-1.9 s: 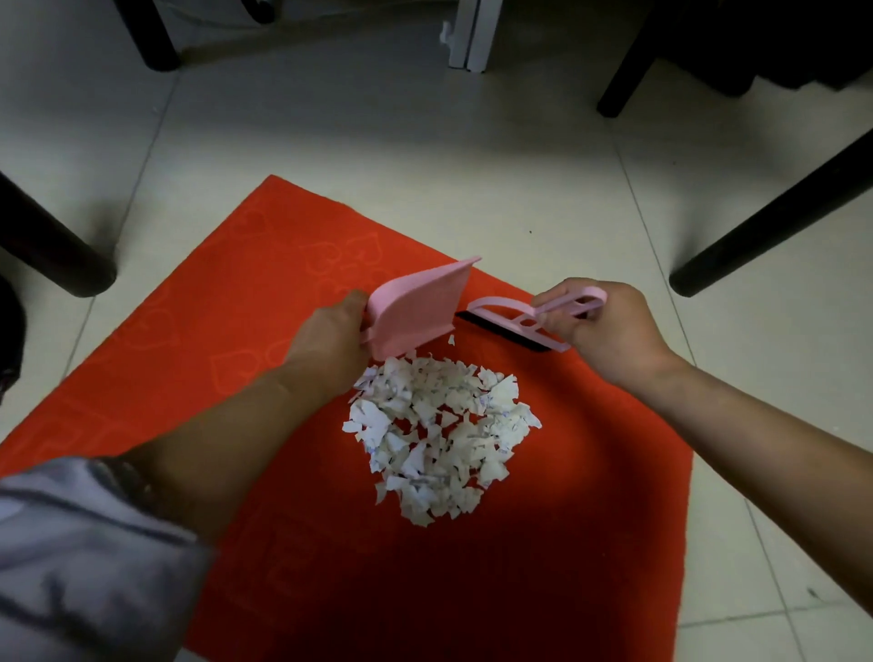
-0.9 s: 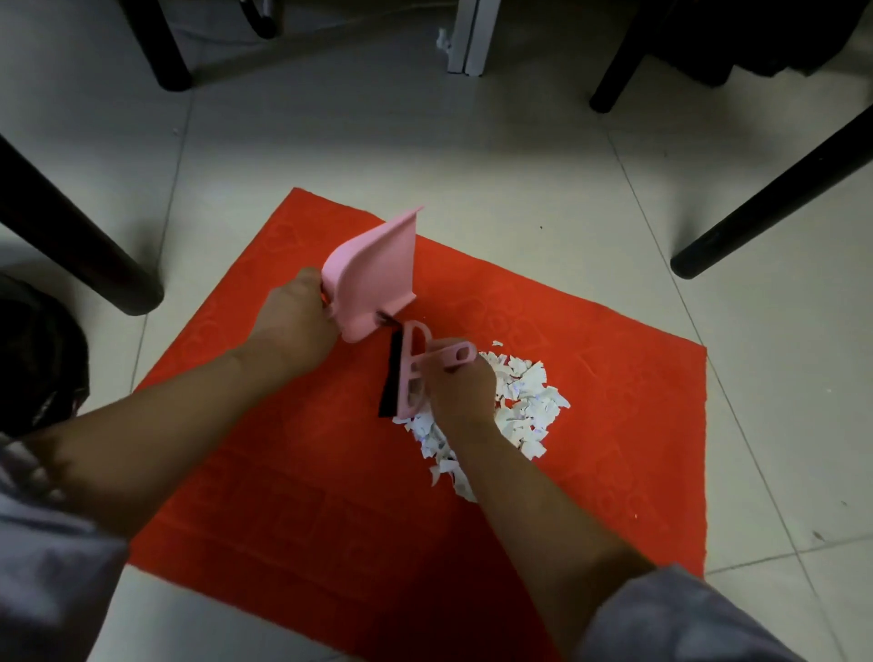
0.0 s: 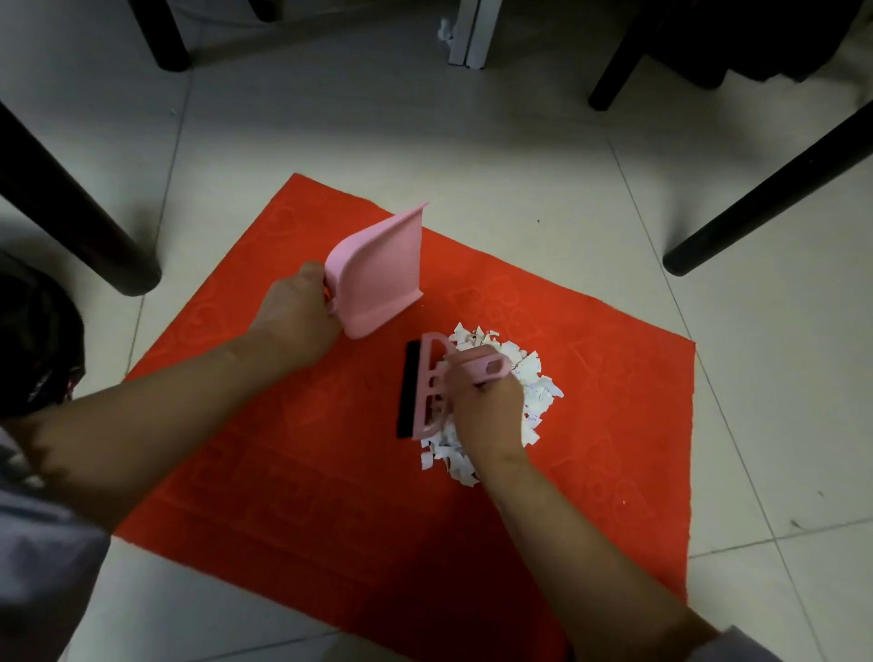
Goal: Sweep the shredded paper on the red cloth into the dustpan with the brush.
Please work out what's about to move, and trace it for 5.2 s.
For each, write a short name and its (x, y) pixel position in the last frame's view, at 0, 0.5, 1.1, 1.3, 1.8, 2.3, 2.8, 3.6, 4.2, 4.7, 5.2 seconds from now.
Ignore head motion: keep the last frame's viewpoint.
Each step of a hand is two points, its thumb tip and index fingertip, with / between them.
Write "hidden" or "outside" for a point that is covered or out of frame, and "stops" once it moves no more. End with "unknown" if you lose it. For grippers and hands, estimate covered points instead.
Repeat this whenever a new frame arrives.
pink dustpan: (377, 273) (379, 289) (378, 302) (378, 311) (377, 322) (382, 323) (370, 330) (350, 355) (363, 392) (399, 404) (416, 411)
pink hand brush with black bristles: (436, 384) (433, 423) (448, 459) (478, 424) (496, 426) (562, 350) (534, 344) (480, 336) (568, 376) (537, 391) (490, 392)
pile of shredded white paper: (491, 400) (493, 399) (491, 393) (483, 394) (483, 396) (492, 399) (490, 399) (484, 404) (483, 407) (483, 407) (449, 409)
left hand: (337, 307)/(322, 287) (345, 333)/(330, 306) (349, 358)/(339, 328) (352, 366)/(341, 339) (355, 378)/(346, 358) (360, 375)/(360, 364) (344, 371)/(344, 370) (313, 386)/(313, 386) (318, 421)/(321, 401) (360, 430)/(362, 391) (388, 439)/(400, 382)
right hand: (458, 371)/(450, 371) (456, 404)/(443, 404) (463, 446)/(447, 439) (501, 414)/(477, 415) (520, 420)/(504, 409) (576, 342)/(570, 328) (555, 330)/(536, 327) (490, 334)/(475, 328) (582, 356)/(572, 357) (551, 367)/(547, 374) (498, 360)/(508, 395)

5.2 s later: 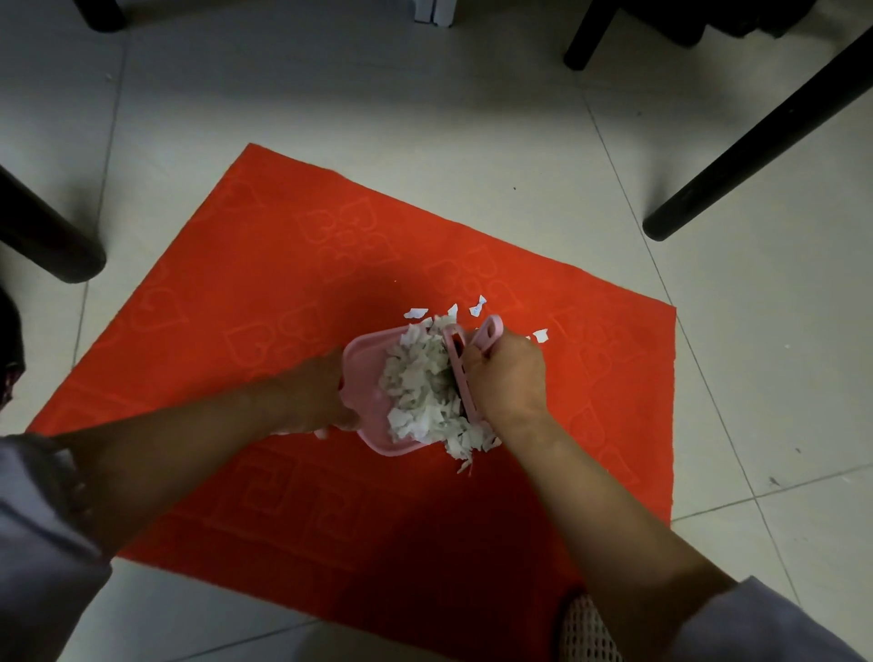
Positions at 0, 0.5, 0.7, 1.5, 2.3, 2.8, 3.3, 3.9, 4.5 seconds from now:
pink dustpan: (391, 390) (392, 391) (388, 387) (355, 378) (343, 386) (335, 384) (331, 389) (341, 400) (359, 400)
pink hand brush with black bristles: (467, 366) (436, 372) (457, 355) (477, 316) (433, 304) (432, 293) (456, 312) (500, 300) (543, 302)
pile of shredded white paper: (426, 386) (390, 390) (394, 384) (363, 372) (352, 380) (345, 377) (339, 381) (346, 392) (364, 392)
left hand: (362, 420)/(373, 360) (361, 427)/(368, 354) (357, 426)/(362, 362) (324, 411)/(335, 352) (312, 421)/(323, 360) (300, 418)/(313, 363) (292, 428)/(305, 374) (301, 437)/(313, 376) (322, 436)/(337, 376)
right hand: (473, 332)/(485, 367) (447, 338)/(460, 368) (472, 322)/(479, 357) (498, 284)/(474, 290) (448, 290)/(429, 290) (441, 282)/(426, 277) (471, 295)/(447, 297) (517, 292)/(502, 284) (561, 294)/(547, 286)

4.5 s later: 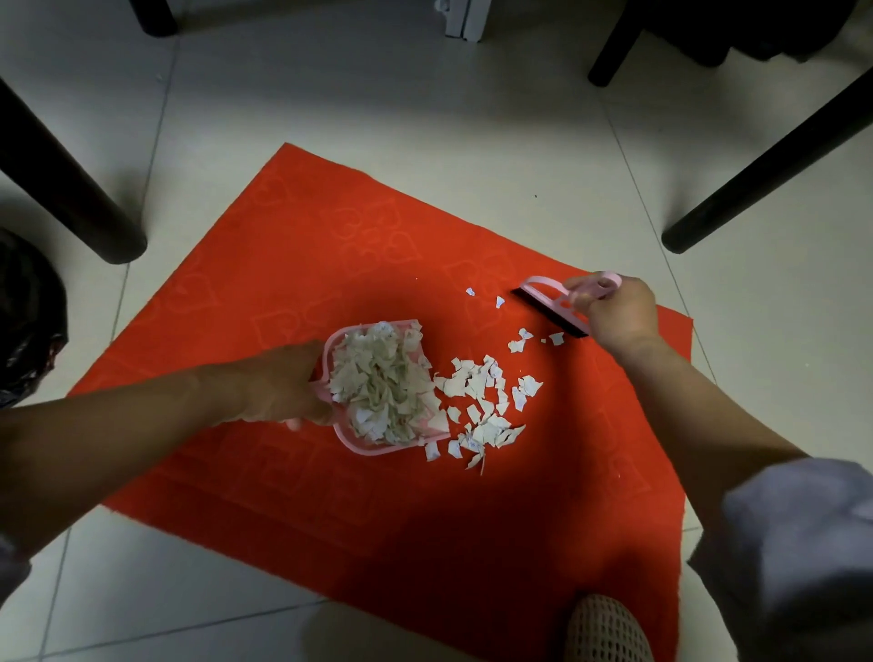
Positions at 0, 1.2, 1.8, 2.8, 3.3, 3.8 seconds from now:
pink dustpan: (378, 388) (405, 369) (401, 360) stops
pink hand brush with black bristles: (561, 303) (520, 288) (485, 284) (498, 275) (530, 312) (526, 335)
pile of shredded white paper: (382, 382) (410, 364) (406, 355) stops
left hand: (342, 419)/(358, 364) (372, 400)/(384, 343) (370, 391)/(383, 336) stops
right hand: (579, 296)/(565, 287) (535, 272)/(520, 273) (498, 271)/(481, 274) (514, 264)/(501, 253) (548, 303)/(528, 297) (544, 319)/(521, 318)

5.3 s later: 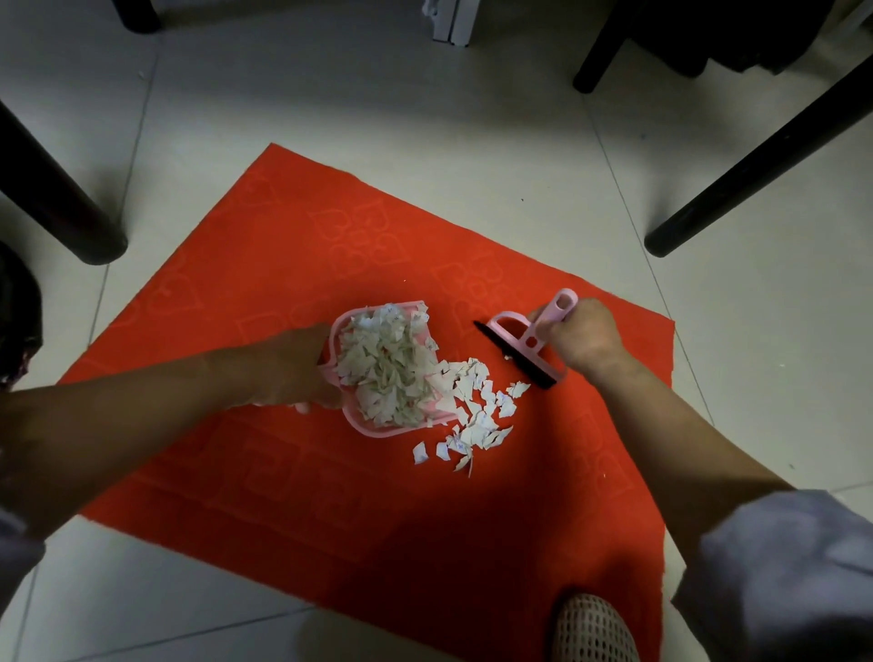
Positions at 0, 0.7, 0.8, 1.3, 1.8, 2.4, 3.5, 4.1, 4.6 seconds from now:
pink dustpan: (383, 370) (382, 367) (384, 363) (395, 370) (390, 369) (393, 365) (390, 369) (399, 366) (427, 336)
pink hand brush with black bristles: (527, 345) (522, 342) (534, 347) (572, 335) (541, 351) (537, 338) (541, 349) (530, 346) (569, 314)
pile of shredded white paper: (389, 364) (388, 361) (390, 358) (401, 364) (395, 363) (398, 360) (396, 364) (404, 361) (432, 334)
left hand: (350, 401)/(363, 347) (350, 398)/(365, 343) (353, 393)/(365, 341) (362, 400)/(374, 344) (357, 399)/(366, 347) (363, 396)/(374, 345) (361, 402)/(365, 350) (364, 400)/(370, 349) (398, 368)/(407, 313)
right hand: (546, 312)/(528, 321) (549, 320)/(527, 322) (563, 328)/(542, 328) (602, 319)/(586, 312) (542, 338)/(547, 356) (540, 332)/(540, 335) (542, 352)/(540, 344) (536, 348)/(530, 339) (582, 317)/(579, 307)

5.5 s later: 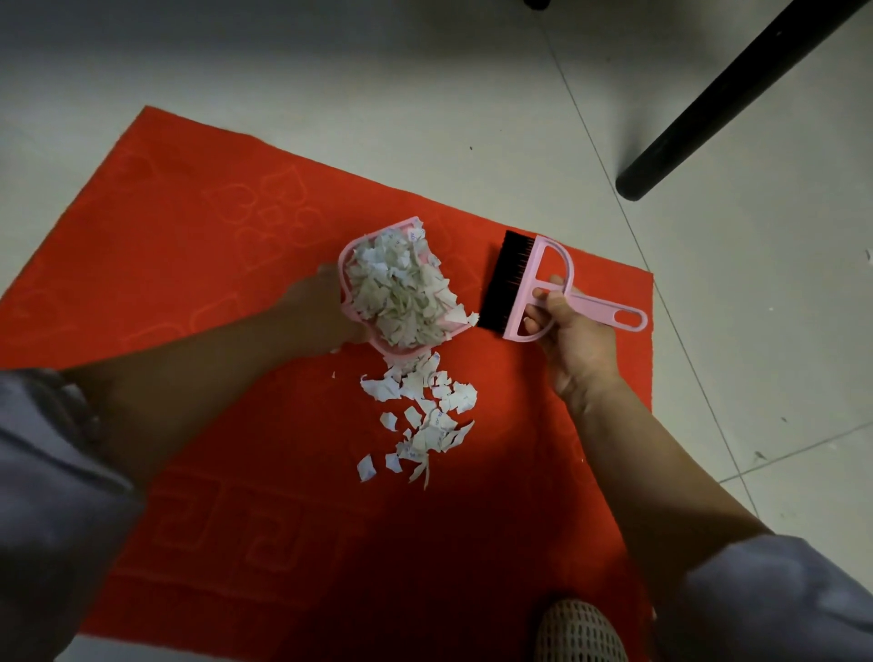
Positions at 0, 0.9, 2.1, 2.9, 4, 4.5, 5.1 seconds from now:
pink dustpan: (397, 289) (339, 307) (288, 394) (235, 452) (250, 451) (282, 457) (337, 442)
pink hand brush with black bristles: (533, 289) (538, 274) (459, 334) (374, 375) (379, 368) (461, 372) (449, 410)
pile of shredded white paper: (401, 288) (347, 306) (296, 390) (243, 447) (257, 446) (290, 453) (345, 439)
left hand: (372, 339)/(356, 280) (307, 352)/(314, 283) (238, 444)/(250, 358) (176, 515)/(202, 419) (187, 508)/(209, 423) (234, 506)/(264, 420) (294, 492)/(295, 389)
right hand: (545, 294)/(542, 285) (550, 268)/(540, 275) (458, 327)/(463, 328) (398, 382)/(367, 380) (396, 375)/(374, 370) (457, 368)/(476, 377) (446, 393)/(461, 426)

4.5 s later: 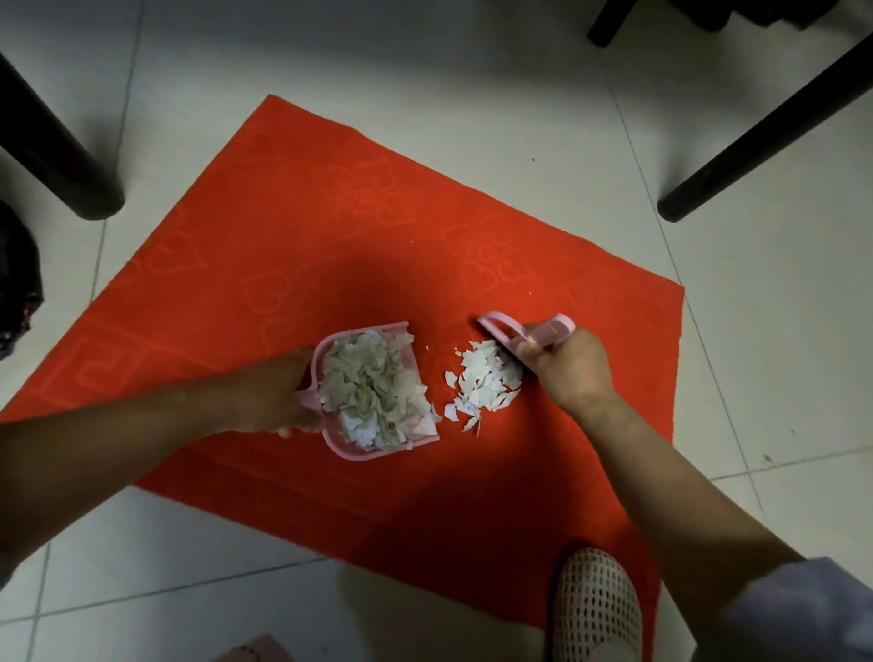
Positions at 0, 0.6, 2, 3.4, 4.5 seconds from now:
pink dustpan: (367, 392) (408, 389) (396, 373) (389, 377) (380, 376)
pink hand brush with black bristles: (520, 343) (508, 372) (471, 325) (457, 317) (460, 324)
pile of shredded white paper: (374, 389) (415, 388) (398, 370) (393, 374) (383, 374)
left hand: (328, 423)/(354, 361) (371, 423)/(375, 342) (360, 410)/(363, 322) (352, 412)/(354, 335) (343, 414)/(348, 331)
right hand: (518, 337)/(531, 350) (509, 356)/(516, 387) (475, 310)/(486, 333) (459, 312)/(474, 341) (460, 315)/(468, 337)

